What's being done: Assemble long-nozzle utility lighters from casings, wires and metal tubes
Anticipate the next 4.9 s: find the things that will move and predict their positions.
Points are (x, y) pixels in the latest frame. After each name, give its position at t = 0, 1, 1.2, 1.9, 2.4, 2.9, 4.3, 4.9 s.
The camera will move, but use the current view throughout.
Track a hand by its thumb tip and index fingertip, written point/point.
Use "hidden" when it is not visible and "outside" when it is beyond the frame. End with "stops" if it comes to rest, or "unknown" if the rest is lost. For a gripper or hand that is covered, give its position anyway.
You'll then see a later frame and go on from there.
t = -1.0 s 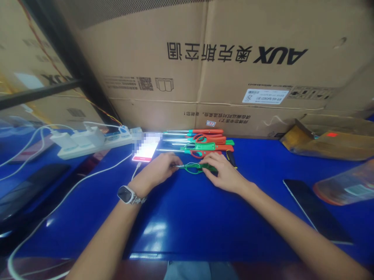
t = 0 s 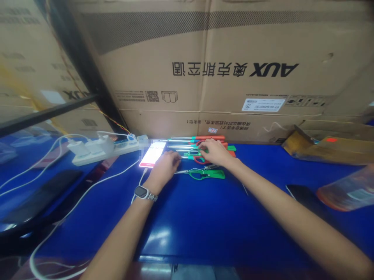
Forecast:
green casing half: (195, 153) (209, 152) (208, 153) (193, 158) stops
left hand: (178, 159)/(181, 161) (197, 154)/(200, 150) (202, 154)/(205, 148) (191, 150)/(192, 135) (186, 138)/(187, 126) (189, 143)/(192, 145) (189, 140)/(188, 142) (171, 154)/(171, 157)
right hand: (203, 152)/(199, 151) (228, 161)/(223, 154) (226, 163)/(220, 156) (212, 151)/(210, 137) (220, 141)/(217, 134) (225, 145)/(221, 138) (202, 140)/(200, 135) (170, 139)/(168, 142)

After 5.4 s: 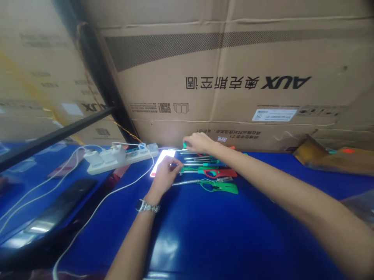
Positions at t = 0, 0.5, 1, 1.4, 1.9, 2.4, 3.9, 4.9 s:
small teal trigger piece: (185, 145) (197, 158) (214, 176) (215, 176) (215, 180) (217, 181) (214, 183) (214, 185)
left hand: (183, 164)/(181, 166) (192, 164)/(187, 166) (214, 169)/(206, 171) (215, 173)/(209, 174) (215, 178)/(215, 178) (214, 185)/(210, 186) (214, 182)/(216, 184) (214, 188)/(214, 182)
right hand: (188, 147)/(186, 144) (212, 167)/(206, 160) (220, 190)/(218, 183) (216, 180)/(214, 182) (217, 181)/(214, 184) (221, 184)/(217, 177) (218, 185)/(215, 185) (221, 190)/(220, 188)

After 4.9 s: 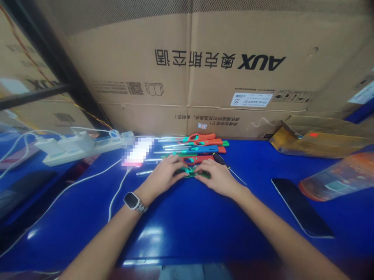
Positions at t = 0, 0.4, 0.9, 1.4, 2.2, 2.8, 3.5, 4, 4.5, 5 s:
left hand: (189, 174)/(190, 169) (188, 174)/(190, 169) (187, 175)/(188, 170) (183, 172)/(189, 172) (178, 171)/(187, 169) (186, 177)/(185, 171) (180, 170)/(183, 173) (193, 178)/(195, 173) (193, 180)/(195, 174) (162, 156)/(164, 156)
right hand: (196, 177)/(195, 175) (197, 177)/(197, 176) (197, 177)/(198, 176) (197, 177)/(199, 176) (187, 170)/(189, 168) (189, 171)/(190, 173) (190, 174)/(188, 175) (206, 176)/(200, 170) (204, 178)/(200, 176) (188, 156)/(183, 156)

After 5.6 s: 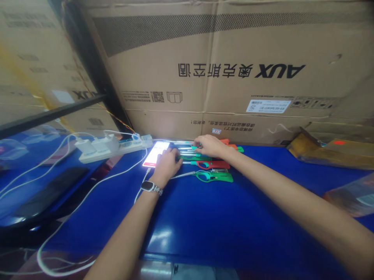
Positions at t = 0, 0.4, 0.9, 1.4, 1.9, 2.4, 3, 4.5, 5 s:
green casing half: (196, 158) (196, 158) (197, 155) (207, 160) (211, 169) (209, 176) (212, 177) (211, 177) (212, 167)
left hand: (181, 159)/(179, 157) (182, 159)/(179, 161) (185, 154)/(183, 156) (198, 155)/(194, 163) (199, 163)/(195, 165) (191, 174)/(195, 175) (194, 175)/(196, 176) stops
right hand: (195, 150)/(194, 149) (198, 150)/(194, 148) (206, 156)/(202, 154) (213, 167)/(209, 154) (211, 175)/(208, 161) (214, 183)/(208, 172) (211, 185)/(208, 172) (211, 185)/(207, 170) (219, 170)/(212, 168)

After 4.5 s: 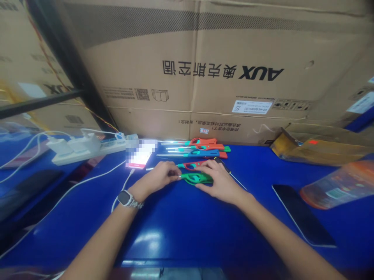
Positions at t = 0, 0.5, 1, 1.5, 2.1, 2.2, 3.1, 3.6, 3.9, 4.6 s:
green casing half: (197, 177) (197, 168) (206, 163) (205, 169) (204, 175) (205, 176) (210, 174) (206, 175) (206, 178) (203, 178)
left hand: (181, 177)/(181, 178) (180, 177)/(180, 177) (200, 188)/(197, 170) (197, 186)/(196, 175) (196, 184)/(193, 175) (195, 184)/(194, 176) (194, 185)/(195, 176) (195, 184)/(194, 175) (194, 185)/(194, 177) (194, 185)/(194, 173)
right hand: (197, 185)/(193, 171) (204, 170)/(198, 168) (211, 164)/(207, 163) (210, 173)/(204, 169) (207, 179)/(206, 176) (207, 179)/(206, 177) (211, 181)/(205, 175) (206, 180)/(204, 178) (210, 181)/(205, 180) (205, 180)/(198, 177)

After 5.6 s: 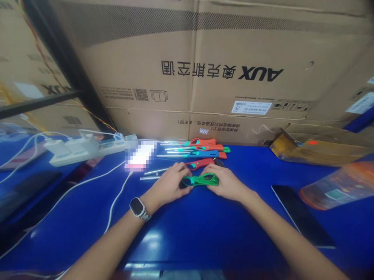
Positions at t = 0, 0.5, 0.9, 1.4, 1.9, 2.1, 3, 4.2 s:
open green lighter with metal nozzle: (193, 182) (196, 179) (188, 178) (192, 176) (192, 177) (186, 178) (191, 177) (195, 179)
green casing half: (205, 180) (212, 163) (200, 175) (198, 168) (198, 171) (198, 175) (201, 182) (204, 175)
left hand: (192, 187)/(192, 179) (190, 184)/(190, 177) (188, 180)/(188, 173) (188, 180)/(186, 173) (188, 180)/(187, 173) (187, 180)/(188, 173) (187, 180)/(189, 174) (191, 181)/(191, 177)
right hand: (208, 183)/(201, 179) (201, 167)/(203, 166) (201, 175)/(194, 171) (197, 174)/(197, 174) (199, 175)/(195, 171) (203, 175)/(197, 175) (206, 181)/(196, 176) (203, 179)/(202, 179)

